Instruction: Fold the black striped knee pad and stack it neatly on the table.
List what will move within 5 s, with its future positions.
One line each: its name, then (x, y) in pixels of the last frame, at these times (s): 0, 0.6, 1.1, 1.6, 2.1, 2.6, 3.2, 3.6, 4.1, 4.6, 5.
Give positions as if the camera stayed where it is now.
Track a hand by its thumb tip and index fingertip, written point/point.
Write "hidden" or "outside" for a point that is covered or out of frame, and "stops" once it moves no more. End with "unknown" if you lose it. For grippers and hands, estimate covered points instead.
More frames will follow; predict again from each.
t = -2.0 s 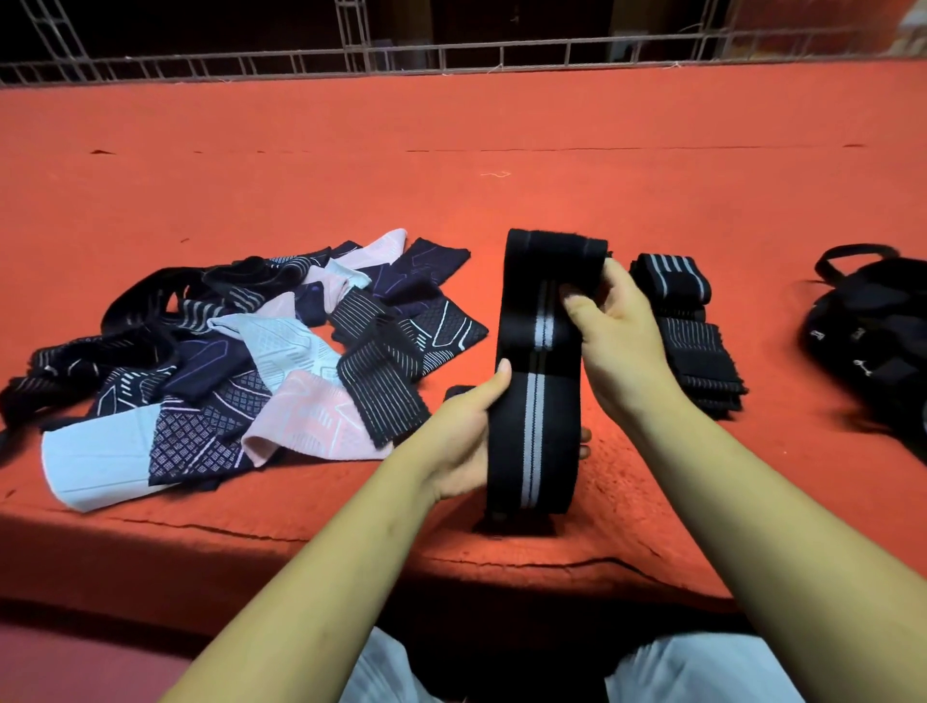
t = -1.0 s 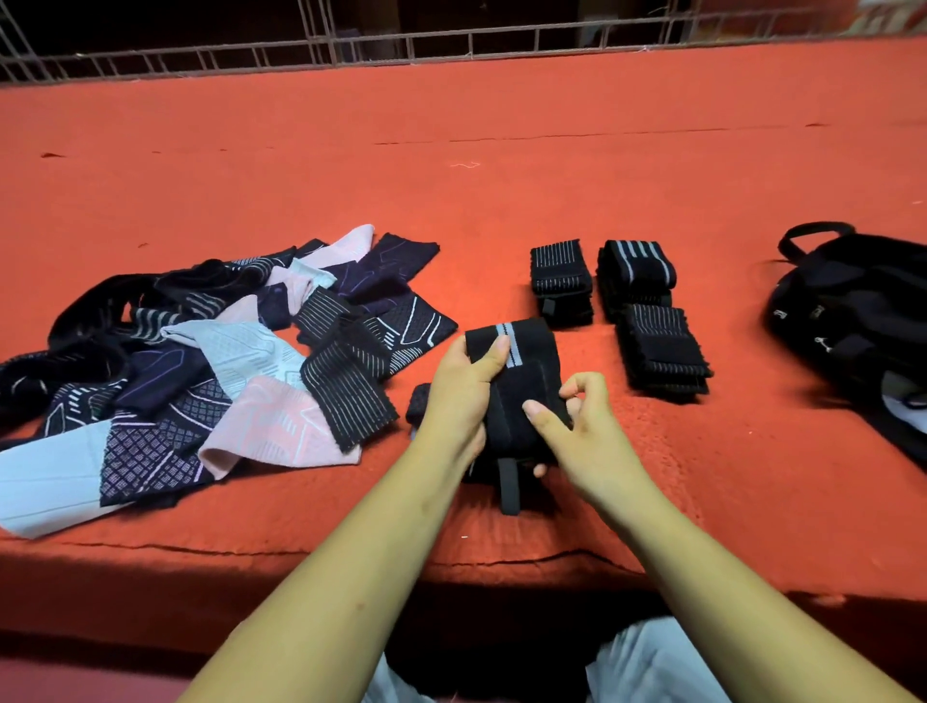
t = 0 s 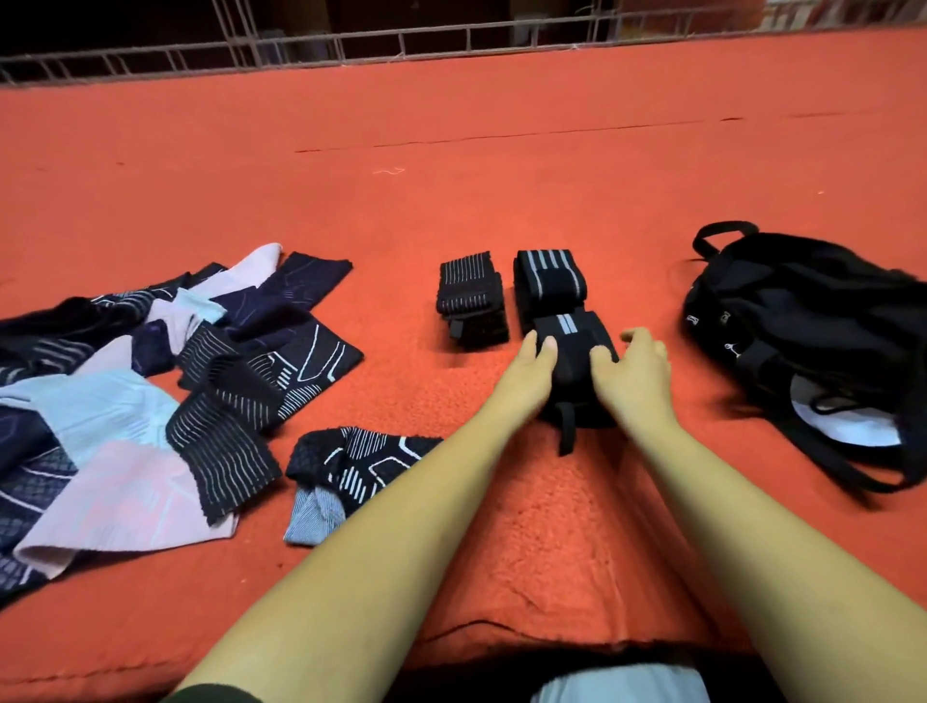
black wrap with four grey stripes: hidden outside outside outside outside outside outside outside outside (263, 403) (288, 414)
black wrap with four grey stripes: (58, 355) (58, 355) (58, 355) (41, 374) (116, 332) (168, 387) (149, 488) (151, 539) (182, 527) (109, 570) (109, 570)
black sleeve with white geometric lines: hidden hidden (35, 324) (35, 324) outside (62, 454) (41, 495) stops
left hand: (551, 339)/(536, 331) (64, 408)/(69, 400) (7, 445)/outside (6, 445)/outside outside (58, 473)/(3, 480) (156, 480)/(151, 436) (185, 528)/(178, 512) (196, 514)/(191, 463) (222, 442)/(215, 421) (223, 442)/(204, 433)
right hand: (601, 352)/(620, 341) (232, 370)/(237, 356) (37, 374)/(73, 348) (23, 384)/(34, 371) (105, 336)/(109, 336) (191, 391)/(164, 381) (194, 444)/(198, 455) (222, 493)/(220, 467) (296, 469)/(307, 440) (245, 477)/(263, 459) (257, 485)/(262, 481)

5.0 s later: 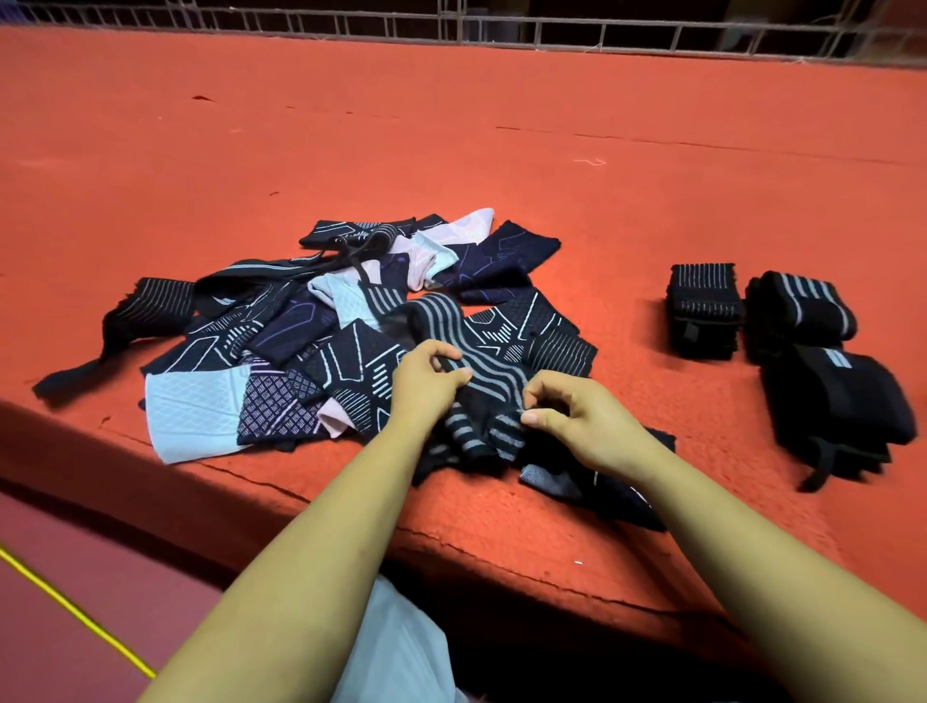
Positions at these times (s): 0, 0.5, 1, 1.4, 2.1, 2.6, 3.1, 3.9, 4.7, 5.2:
black wrap with four grey stripes: (478, 365) (475, 367) (473, 368) (473, 364) (472, 362) (475, 334) (524, 362) (610, 310) (629, 363) (611, 456)
black wrap with four grey stripes: (478, 438) (478, 438) (478, 438) (478, 438) (446, 427) (553, 403) stops
left hand: (472, 372)/(461, 360) (469, 372)/(458, 362) (458, 370)/(450, 363) (450, 348)/(431, 362) (429, 369)/(430, 367) (567, 342)/(579, 320) (561, 417)/(540, 353) (599, 332)/(581, 322) (675, 347)/(691, 334) (627, 398)/(639, 402)
right hand: (523, 418)/(532, 416) (495, 431)/(495, 427) (501, 438)/(505, 434) (530, 402)/(536, 410) (522, 397)/(519, 398) (589, 332)/(614, 292) (704, 385)/(676, 348) (885, 247)/(860, 214) (874, 201)/(873, 194) (714, 322)/(714, 306)

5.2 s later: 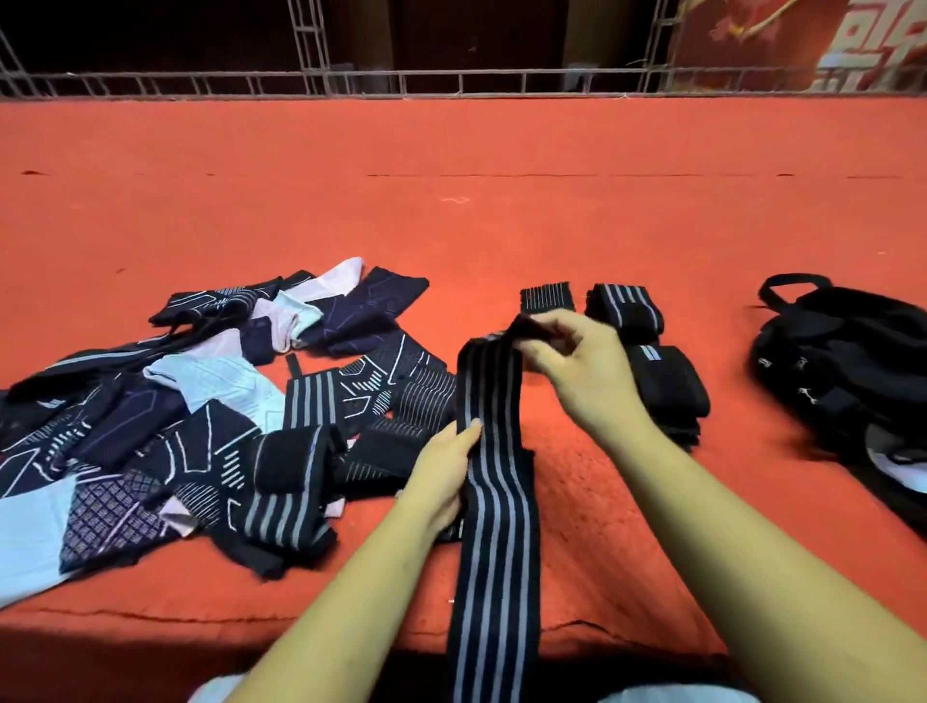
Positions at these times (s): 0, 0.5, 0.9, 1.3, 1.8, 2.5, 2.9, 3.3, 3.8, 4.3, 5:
black wrap with four grey stripes: (495, 478) (495, 500) (493, 499) (494, 500) (502, 494) (504, 510) (497, 507) (508, 503) (529, 479) (546, 431) (674, 349)
left hand: (480, 425)/(495, 426) (464, 429)/(487, 422) (457, 427)/(484, 425) (457, 427)/(487, 424) (501, 453)/(507, 430) (453, 415)/(494, 430) (479, 424)/(485, 431) (493, 430)/(503, 426) (484, 430)/(526, 440) (536, 417)/(534, 405) (665, 348)/(645, 337)
right hand: (520, 348)/(515, 334) (516, 437)/(520, 433) (494, 429)/(503, 425) (492, 427)/(501, 428) (495, 394)/(508, 383) (507, 496)/(503, 471) (482, 517)/(492, 490) (516, 438)/(526, 414) (551, 465)/(540, 431) (559, 446)/(575, 429) (697, 359)/(689, 356)

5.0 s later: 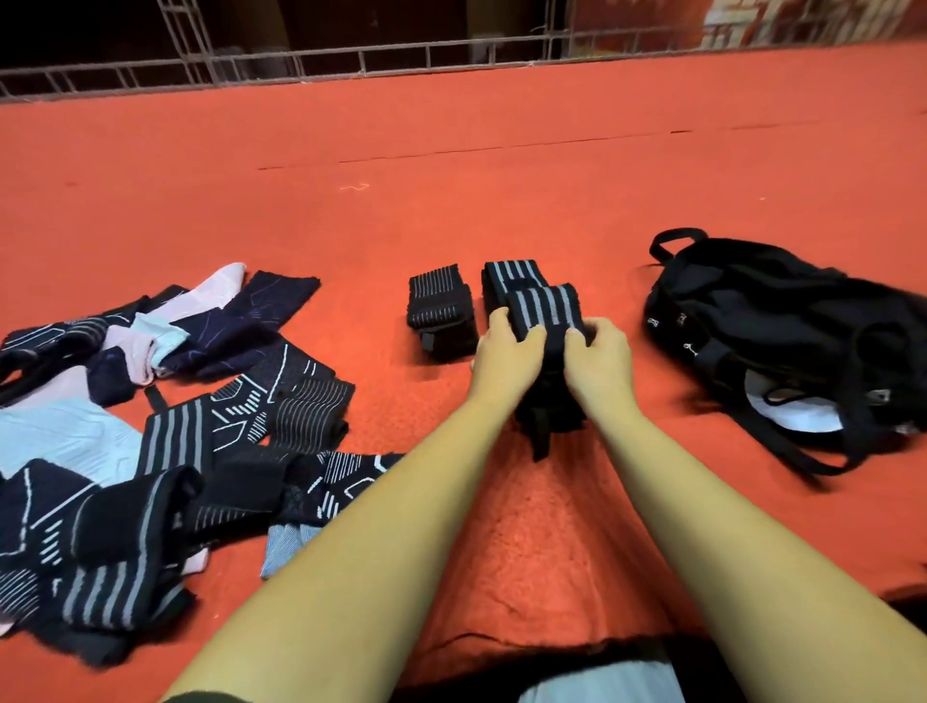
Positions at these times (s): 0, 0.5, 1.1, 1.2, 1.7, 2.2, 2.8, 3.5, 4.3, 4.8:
black wrap with four grey stripes: (127, 536) (127, 536) (127, 536) (127, 536) (127, 536) (127, 536) (127, 536) (127, 536) (155, 604) (105, 613)
black pinstriped wrap: (282, 442) (282, 442) (282, 442) (291, 432) (295, 421) (278, 339) (244, 450) (285, 411) (275, 441) (259, 446)
left hand: (539, 326)/(523, 316) (525, 339)/(501, 334) (263, 428)/(258, 421) (248, 452)/(238, 456) (248, 456)/(256, 444) (216, 443)/(220, 420) (222, 427)/(236, 419) (191, 450)/(190, 448) (227, 488)/(187, 518) (239, 522)/(225, 501)
right hand: (573, 333)/(568, 330) (567, 345)/(563, 361) (352, 402)/(360, 417) (314, 416)/(332, 428) (300, 390)/(316, 396) (308, 286)/(315, 294) (256, 388)/(258, 406) (331, 366)/(318, 377) (264, 526)/(266, 484) (255, 482)/(267, 481)

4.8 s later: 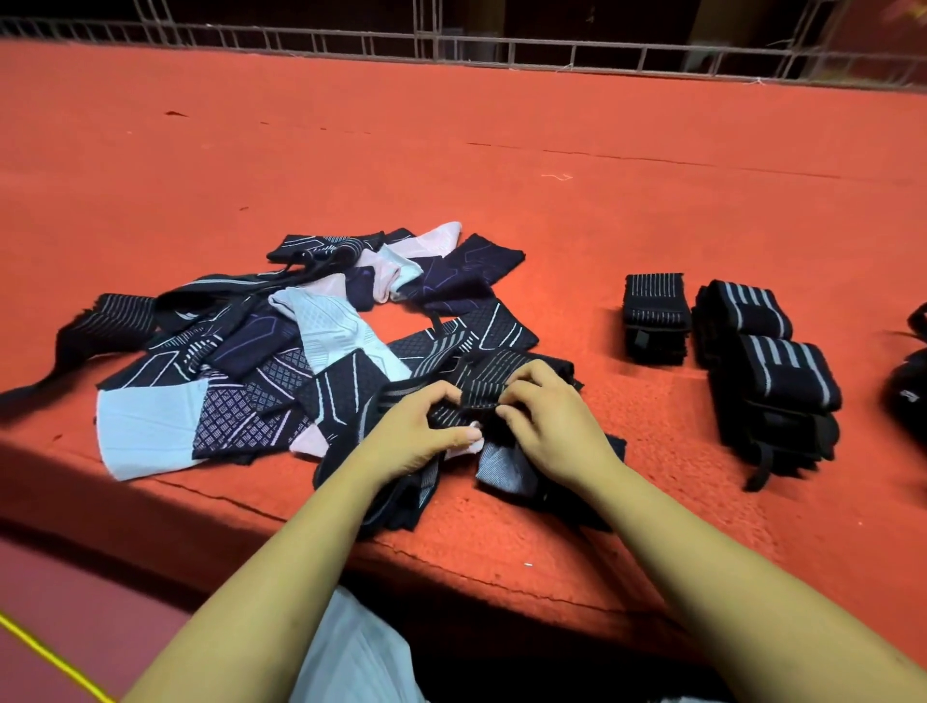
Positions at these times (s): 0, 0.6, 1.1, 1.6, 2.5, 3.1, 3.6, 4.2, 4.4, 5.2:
black wrap with four grey stripes: (384, 464) (369, 444) (385, 447) stops
black pinstriped wrap: (492, 381) (550, 337) (569, 342) (581, 340) (617, 417) (601, 487) (602, 493) (619, 495) (630, 487) (623, 429)
black patterned sleeve with grey cuff: (539, 478) (583, 431) (574, 467) (520, 426) stops
left hand: (475, 437)/(469, 415) (475, 430)/(457, 409) (546, 427)/(540, 397) (543, 375)/(529, 322) (596, 409)/(611, 404) (574, 436)/(591, 428) (552, 431)/(573, 428) (611, 445)/(621, 423) (626, 442)/(624, 420) (598, 400)/(607, 392)
right hand: (499, 409)/(501, 413) (587, 328)/(584, 330) (596, 327)/(592, 336) (627, 303)/(625, 306) (681, 287)/(681, 284) (616, 458)/(613, 442) (616, 490)/(611, 480) (655, 397)/(650, 403) (665, 386)/(639, 411) (648, 460)/(642, 445)

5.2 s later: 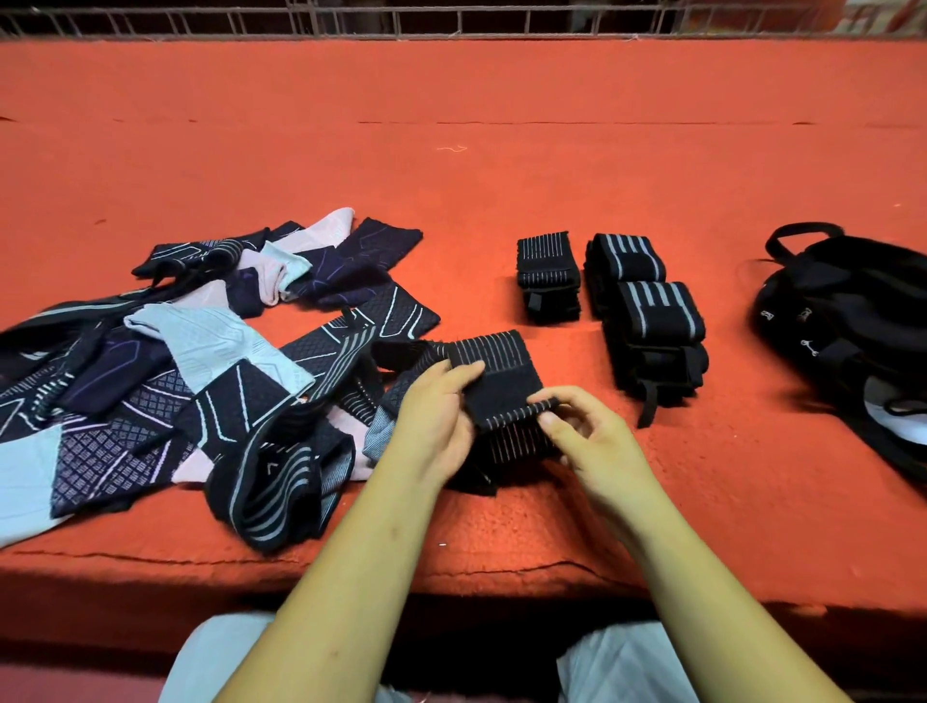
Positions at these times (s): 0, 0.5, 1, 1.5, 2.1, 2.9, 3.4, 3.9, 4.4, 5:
black wrap with four grey stripes: (278, 464) (278, 464) (278, 464) (278, 464) (278, 464) (308, 360) (327, 336) (399, 397) (399, 431) (392, 423)
black pinstriped wrap: (503, 394) (510, 406) (531, 387) (545, 348) (526, 346) stops
left hand: (486, 369)/(495, 359) (493, 384)/(490, 356) (518, 367)/(529, 362) (521, 348)/(520, 332) (472, 316)/(476, 310) (305, 344)/(290, 307) (341, 304)/(320, 257) (349, 404)/(350, 412) (380, 433)/(379, 429) (380, 419)/(390, 413)
right hand: (538, 419)/(529, 405) (527, 420)/(538, 435) (548, 415)/(563, 414) (555, 379)/(570, 364) (514, 370)/(515, 351) (362, 350)/(377, 329) (368, 303)/(357, 301) (473, 368)/(495, 334) (430, 405)/(416, 414) (377, 449)/(379, 413)

